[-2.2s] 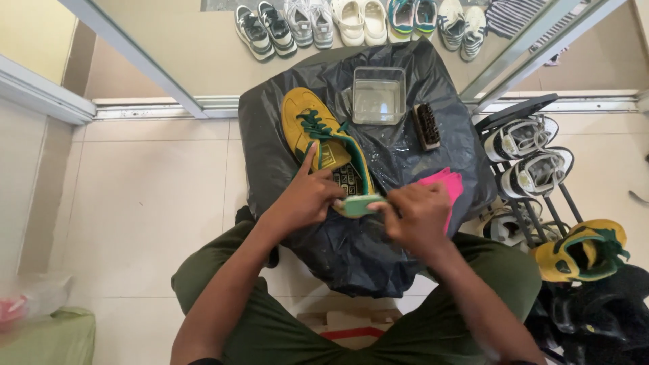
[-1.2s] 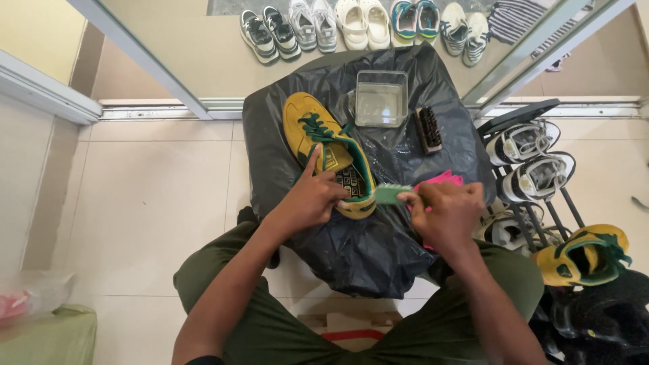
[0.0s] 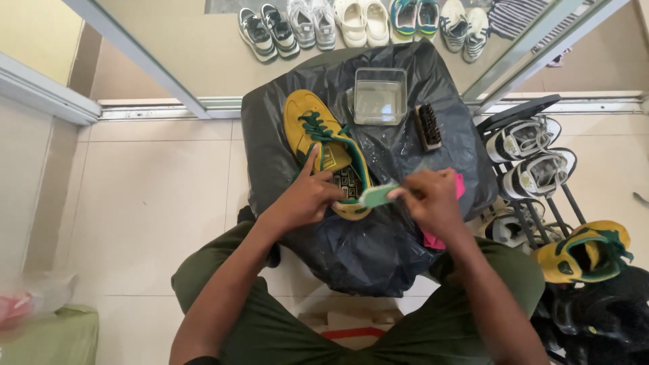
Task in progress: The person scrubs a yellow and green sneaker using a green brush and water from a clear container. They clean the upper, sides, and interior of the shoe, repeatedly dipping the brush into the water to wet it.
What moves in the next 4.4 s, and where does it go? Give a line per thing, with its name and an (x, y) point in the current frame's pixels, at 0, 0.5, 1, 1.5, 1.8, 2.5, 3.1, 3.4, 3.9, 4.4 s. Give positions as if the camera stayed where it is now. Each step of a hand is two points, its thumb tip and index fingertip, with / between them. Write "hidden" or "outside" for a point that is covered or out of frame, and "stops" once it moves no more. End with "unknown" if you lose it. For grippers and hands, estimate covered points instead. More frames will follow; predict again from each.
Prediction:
green scrub brush: (388, 194) (369, 214) (372, 216) (372, 218) (371, 217) (368, 217) (371, 212) (375, 206) (387, 195) (396, 189)
right hand: (391, 193)/(403, 192) (367, 217)/(383, 214) (371, 219)/(389, 221) (373, 216)/(391, 219) (369, 217)/(388, 217) (363, 217)/(379, 217) (363, 211)/(384, 215) (370, 206)/(387, 209) (381, 192)/(398, 198) (393, 188)/(409, 188)

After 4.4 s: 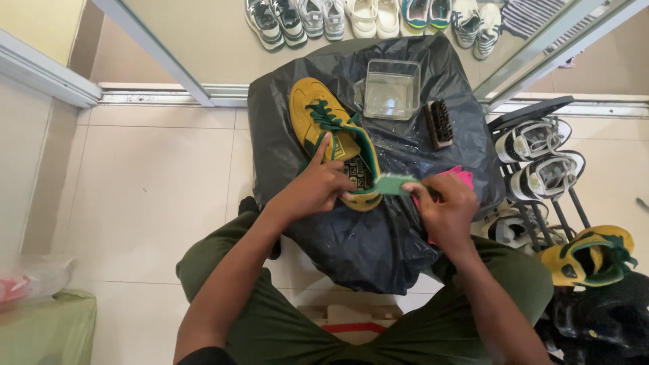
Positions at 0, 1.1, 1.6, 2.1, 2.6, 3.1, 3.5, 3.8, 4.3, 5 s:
green scrub brush: (406, 186) (414, 186) (396, 196) (418, 160) (397, 170) (401, 170) (401, 170) (401, 170) (401, 170) (388, 141)
yellow and green sneaker: (334, 141) (334, 145) (334, 144) (334, 145) (334, 143) (334, 143) (334, 143) (334, 143) (334, 143) (327, 122)
black plastic sheet: (390, 161) (390, 161) (390, 161) (390, 161) (390, 161) (385, 162) (381, 162) (379, 158) (376, 158) (381, 155)
left hand: (351, 187)/(348, 198) (355, 200)/(350, 199) (358, 202)/(349, 200) (359, 204)/(354, 195) (321, 137)/(322, 133) (299, 46)/(298, 42) (315, 57)/(308, 57) (306, 48)/(301, 53) (311, 49)/(302, 53) (368, 162)/(350, 158)
right hand: (404, 185)/(421, 185) (411, 188)/(424, 189) (399, 194)/(410, 192) (424, 170)/(431, 162) (404, 173)/(420, 173) (415, 30)/(404, 14) (399, 37)/(396, 39) (400, 27)/(398, 34) (392, 36)/(395, 36) (389, 162)/(392, 146)

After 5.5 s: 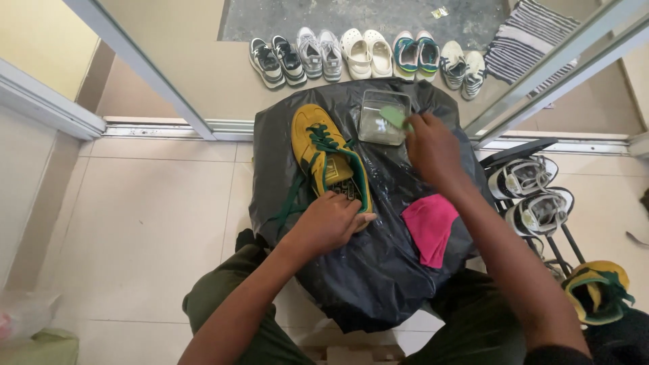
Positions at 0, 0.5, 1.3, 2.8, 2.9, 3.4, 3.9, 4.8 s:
green scrub brush: (400, 120) (407, 124) (388, 223) (386, 219) (393, 215) (371, 226) (380, 218) (377, 223)
left hand: (371, 218)/(354, 213) (372, 219)/(355, 217) (369, 209)/(352, 223) stops
right hand: (407, 134)/(405, 125) (417, 132)/(417, 125) (396, 218)/(403, 227) (404, 213)/(404, 223) (406, 207)/(414, 219) (387, 225)/(385, 230) (390, 215)/(396, 222) (390, 217)/(394, 224)

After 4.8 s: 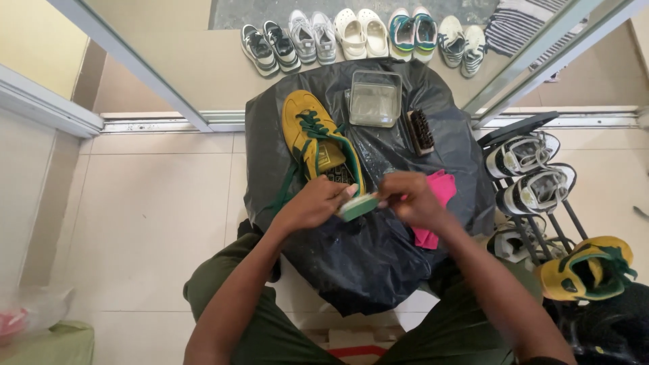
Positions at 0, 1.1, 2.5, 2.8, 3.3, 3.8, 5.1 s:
green scrub brush: (368, 205) (367, 208) (379, 200) (392, 180) (368, 179) (373, 194) (362, 165)
left hand: (354, 188)/(340, 209) (354, 190)/(344, 208) (355, 188)/(341, 210) (363, 200)/(352, 204) (360, 216)/(353, 168) (357, 216)/(354, 168) (340, 178)/(351, 132)
right hand: (378, 198)/(382, 204) (371, 203)/(377, 207) (380, 200)/(384, 197) (390, 202)/(396, 174) (374, 193)/(372, 173) (379, 213)/(377, 191) (369, 191)/(368, 161)

